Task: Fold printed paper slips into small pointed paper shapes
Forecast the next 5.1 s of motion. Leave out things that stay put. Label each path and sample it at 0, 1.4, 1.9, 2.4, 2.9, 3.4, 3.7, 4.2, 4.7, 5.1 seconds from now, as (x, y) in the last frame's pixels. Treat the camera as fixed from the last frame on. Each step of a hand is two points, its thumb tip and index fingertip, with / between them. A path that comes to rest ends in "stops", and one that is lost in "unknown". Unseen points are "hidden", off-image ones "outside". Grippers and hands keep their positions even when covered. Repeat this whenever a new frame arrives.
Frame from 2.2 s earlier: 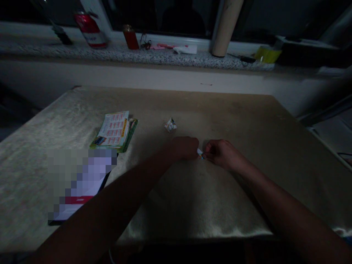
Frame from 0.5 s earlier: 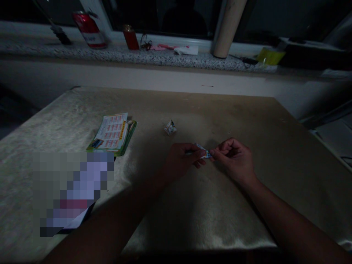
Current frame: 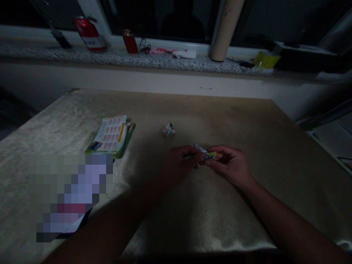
folded printed paper slip: (204, 153) (203, 151) (203, 147) (202, 148) (202, 150) (198, 156) stops
left hand: (205, 155)/(203, 160) (202, 153)/(200, 157) (202, 158)/(198, 149) (196, 154)/(192, 154) (197, 153)/(191, 157) (192, 160)/(188, 162) (192, 160)/(189, 161) (192, 157)/(189, 159) stops
right hand: (206, 165)/(208, 154) (214, 154)/(211, 146) (214, 149)/(213, 155) (213, 149)/(213, 156) (211, 152)/(214, 164) (205, 160)/(209, 165) (202, 160)/(200, 151) (201, 156)/(195, 150) stops

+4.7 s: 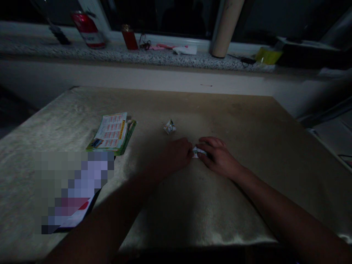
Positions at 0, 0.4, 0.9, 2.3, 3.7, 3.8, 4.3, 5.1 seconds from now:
left hand: (192, 153)/(189, 155) (192, 153)/(189, 155) (192, 153)/(190, 154) (188, 157)/(181, 155) (189, 154)/(186, 155) (190, 153)/(186, 154) (194, 148)/(191, 149) (192, 155)/(189, 150)

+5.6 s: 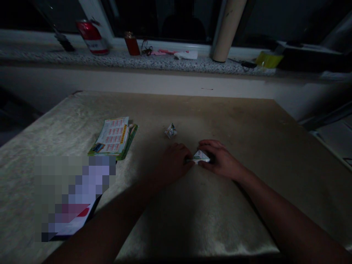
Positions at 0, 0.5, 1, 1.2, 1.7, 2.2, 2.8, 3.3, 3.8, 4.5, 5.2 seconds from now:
folded printed paper slip: (200, 157) (197, 166) (195, 168) (193, 168) (195, 167) (197, 170) (196, 170) (196, 170) (196, 170) (194, 169) (201, 168)
left hand: (193, 163)/(190, 161) (188, 167)/(189, 166) (188, 171)/(188, 167) (188, 169)/(187, 167) (191, 165)/(189, 164) (189, 164)/(188, 163) (187, 166)/(185, 159) (185, 164)/(187, 165) (188, 167)/(185, 164) (183, 162)/(186, 163) (190, 167)/(188, 165)
right hand: (200, 163)/(197, 151) (205, 168)/(202, 170) (199, 175)/(194, 171) (198, 174)/(192, 169) (198, 174)/(191, 171) (198, 175)/(191, 171) (199, 176)/(188, 168) (199, 176)/(189, 168) (198, 175)/(188, 167) (199, 176)/(189, 168) (205, 177)/(204, 164)

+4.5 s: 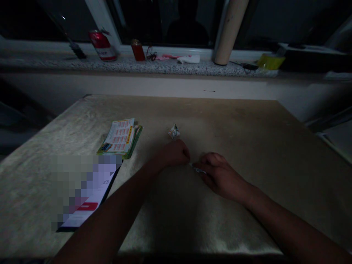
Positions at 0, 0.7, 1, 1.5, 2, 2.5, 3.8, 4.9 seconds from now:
folded printed paper slip: (197, 169) (203, 168) (204, 170) (205, 169) (202, 174) (205, 171) (207, 176) (217, 162)
left hand: (186, 162)/(189, 163) (193, 166)/(191, 164) (204, 170)/(199, 165) (207, 166)/(204, 169) (208, 167)/(203, 174) (209, 167)/(204, 173) (213, 165)/(207, 174) (206, 164)/(202, 173)
right hand: (201, 175)/(192, 167) (207, 177)/(206, 164) (204, 173)/(205, 167) (216, 162)/(210, 158) (212, 170)/(210, 166) (209, 168)/(212, 163) (213, 170)/(221, 175) (229, 151)/(231, 163)

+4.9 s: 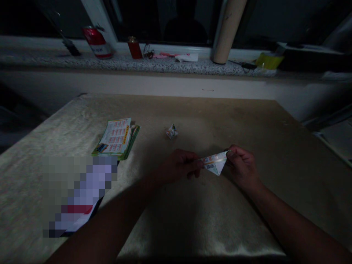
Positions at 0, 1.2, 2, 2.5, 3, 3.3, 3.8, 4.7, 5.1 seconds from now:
folded printed paper slip: (215, 163) (208, 160) (203, 158) (202, 158) (202, 160) (203, 160) (202, 158) (198, 160) (199, 162)
left hand: (204, 165)/(200, 173) (203, 158)/(203, 166) (199, 155)/(201, 156) (196, 152)/(199, 149) (193, 160)/(201, 148) (201, 162)/(202, 147) (202, 160)/(197, 153) (206, 162)/(200, 165) (208, 165)/(202, 169)
right hand: (227, 151)/(229, 163) (216, 155)/(213, 155) (213, 158)/(207, 157) (213, 158)/(206, 155) (212, 160)/(204, 157) (211, 163)/(202, 160) (208, 164)/(203, 157) (209, 167)/(203, 165) (210, 168)/(207, 172)

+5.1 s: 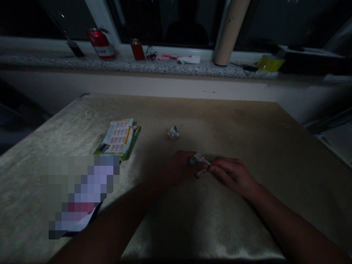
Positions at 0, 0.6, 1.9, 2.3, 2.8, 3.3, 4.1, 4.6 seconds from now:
folded printed paper slip: (200, 164) (200, 163) (202, 167) (202, 167) (206, 164) stops
left hand: (210, 166)/(203, 170) (210, 164)/(204, 170) (212, 169)/(207, 175) (214, 171)/(208, 176) (211, 172)/(206, 172) (211, 170)/(207, 171) (212, 173)/(207, 170) (211, 173)/(207, 169)
right hand: (211, 170)/(208, 174) (214, 167)/(212, 175) (211, 171)/(213, 179) (211, 171)/(214, 180) (215, 165)/(222, 178) (217, 163)/(222, 176) stops

